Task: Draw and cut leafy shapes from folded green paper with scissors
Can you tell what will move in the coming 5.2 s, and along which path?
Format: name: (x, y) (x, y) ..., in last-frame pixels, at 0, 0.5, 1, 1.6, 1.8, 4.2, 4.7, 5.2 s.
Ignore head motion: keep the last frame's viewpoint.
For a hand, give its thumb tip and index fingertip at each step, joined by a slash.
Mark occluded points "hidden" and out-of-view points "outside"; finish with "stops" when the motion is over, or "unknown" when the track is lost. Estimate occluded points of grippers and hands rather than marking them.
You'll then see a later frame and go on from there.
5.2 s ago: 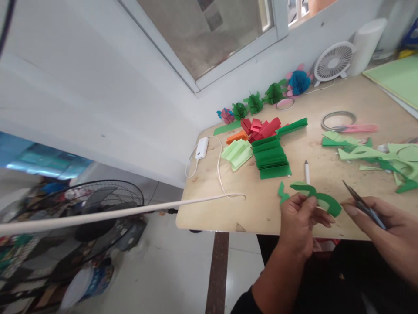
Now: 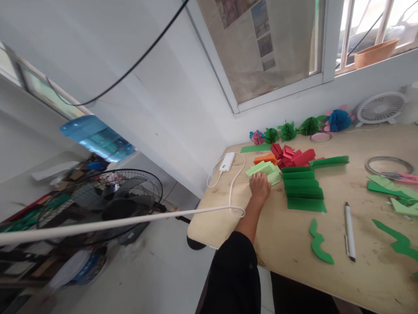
blue-handled thread snips: hidden hidden outside (390, 253) (386, 252) hidden hidden hidden
dark green wavy paper template: hidden hidden (394, 246) (354, 242) (352, 240) (361, 258) (361, 258) (380, 281)
folded light green paper piece: (269, 178) (272, 180) (328, 231) (349, 239) (350, 239) (352, 257) (359, 257) (386, 289)
left hand: (272, 182)/(266, 176) (272, 178)/(268, 175) (329, 226)/(315, 230) (352, 248)/(339, 237) (352, 247)/(338, 236) (366, 261)/(362, 280) (362, 258)/(365, 290) (380, 276)/(380, 306)

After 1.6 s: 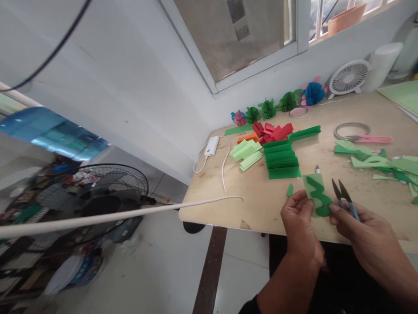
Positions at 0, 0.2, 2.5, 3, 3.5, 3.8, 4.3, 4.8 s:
blue-handled thread snips: (345, 199) (342, 199) hidden hidden hidden (359, 203) (359, 206) (362, 208)
dark green wavy paper template: (319, 195) (318, 194) (323, 205) (322, 205) (335, 219) (340, 220) (341, 225) (342, 227)
folded light green paper piece: (315, 194) (316, 193) (316, 206) (321, 205) (339, 223) (344, 225) (343, 228) (343, 230)
left hand: (317, 199)/(307, 193) (316, 198)/(307, 193) (325, 205)/(323, 222) (323, 205)/(324, 228) (335, 215)/(334, 237) (337, 214)/(337, 236) (335, 212)/(335, 233) (334, 216)/(337, 236)

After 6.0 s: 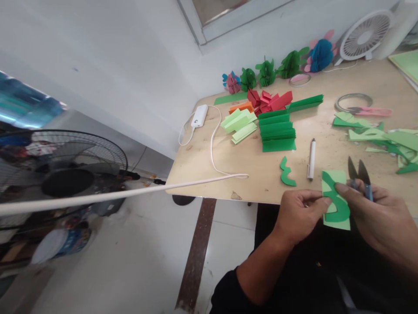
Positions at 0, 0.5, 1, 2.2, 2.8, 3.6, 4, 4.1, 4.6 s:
blue-handled thread snips: (360, 178) (361, 178) hidden (362, 179) (362, 178) (359, 175) (354, 182) (353, 184) (357, 184)
dark green wavy paper template: (336, 196) (335, 196) (334, 196) (336, 202) (336, 207) (334, 207) (323, 190) (322, 188) (326, 187)
folded light green paper piece: (336, 200) (335, 199) (334, 200) (336, 205) (336, 209) (334, 210) (324, 190) (324, 189) (328, 188)
left hand: (343, 199)/(338, 205) (335, 194)/(336, 201) (333, 194)/(337, 204) (337, 200)/(336, 214) (333, 204)/(332, 218) (337, 203)/(332, 213) (322, 182)/(319, 198) (322, 181)/(319, 197) (326, 181)/(322, 195)

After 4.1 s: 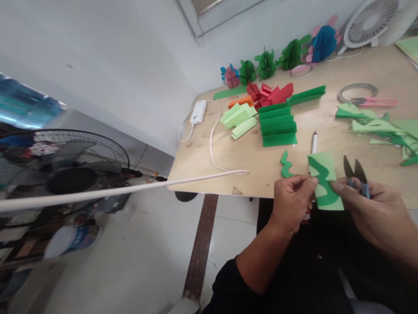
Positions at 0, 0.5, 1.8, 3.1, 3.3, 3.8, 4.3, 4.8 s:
blue-handled thread snips: (356, 176) (360, 176) (367, 176) (362, 179) (362, 179) (362, 182) (359, 183) (356, 181)
right hand: (329, 184)/(335, 192) (333, 182)/(349, 198) (337, 181)/(359, 202) (328, 187)/(354, 202) (327, 187)/(356, 204) (331, 191)/(342, 200) (331, 189)/(334, 197) (330, 189)/(332, 195)

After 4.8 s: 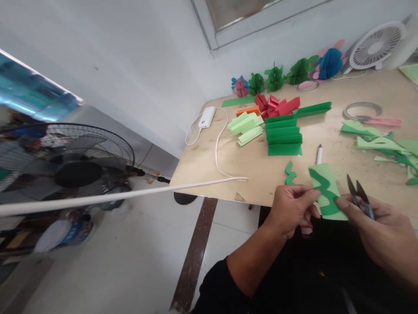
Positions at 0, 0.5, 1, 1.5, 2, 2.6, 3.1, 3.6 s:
blue-handled thread snips: (360, 196) (354, 195) (352, 183) (348, 182) (350, 184) (353, 185) (352, 187) (352, 191)
dark green wavy paper template: (325, 191) (303, 169) (304, 167) (305, 168) (308, 169) stops
folded light green paper piece: (328, 192) (307, 168) (306, 166) (308, 167) (311, 168) stops
left hand: (329, 187)/(321, 199) (304, 169)/(302, 181) (305, 167)/(303, 181) (309, 167)/(308, 181) (309, 166)/(310, 180) (311, 168)/(310, 181) (311, 168)/(310, 181) (309, 169)/(309, 186)
right hand: (334, 202)/(336, 209) (351, 193)/(335, 204) (330, 188)/(333, 199) (320, 185)/(333, 205) (323, 185)/(334, 204) (330, 187)/(343, 208) (321, 187)/(333, 203) (323, 191)/(329, 206)

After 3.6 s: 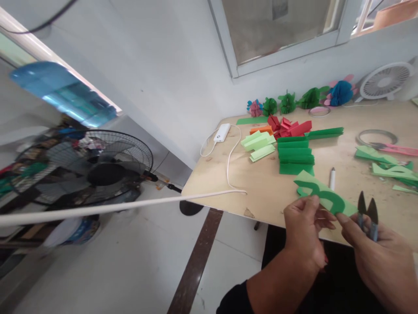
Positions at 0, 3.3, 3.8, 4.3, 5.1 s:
blue-handled thread snips: (368, 217) hidden hidden hidden (383, 233)
dark green wavy paper template: (321, 194) (319, 200) (319, 201) (319, 202) (325, 203)
folded light green paper piece: (325, 192) (322, 199) (322, 200) (322, 200) (329, 203)
left hand: (322, 190)/(322, 207) (303, 182)/(304, 197) (303, 183)/(304, 197) (303, 185)/(302, 197) (306, 190)/(305, 195)

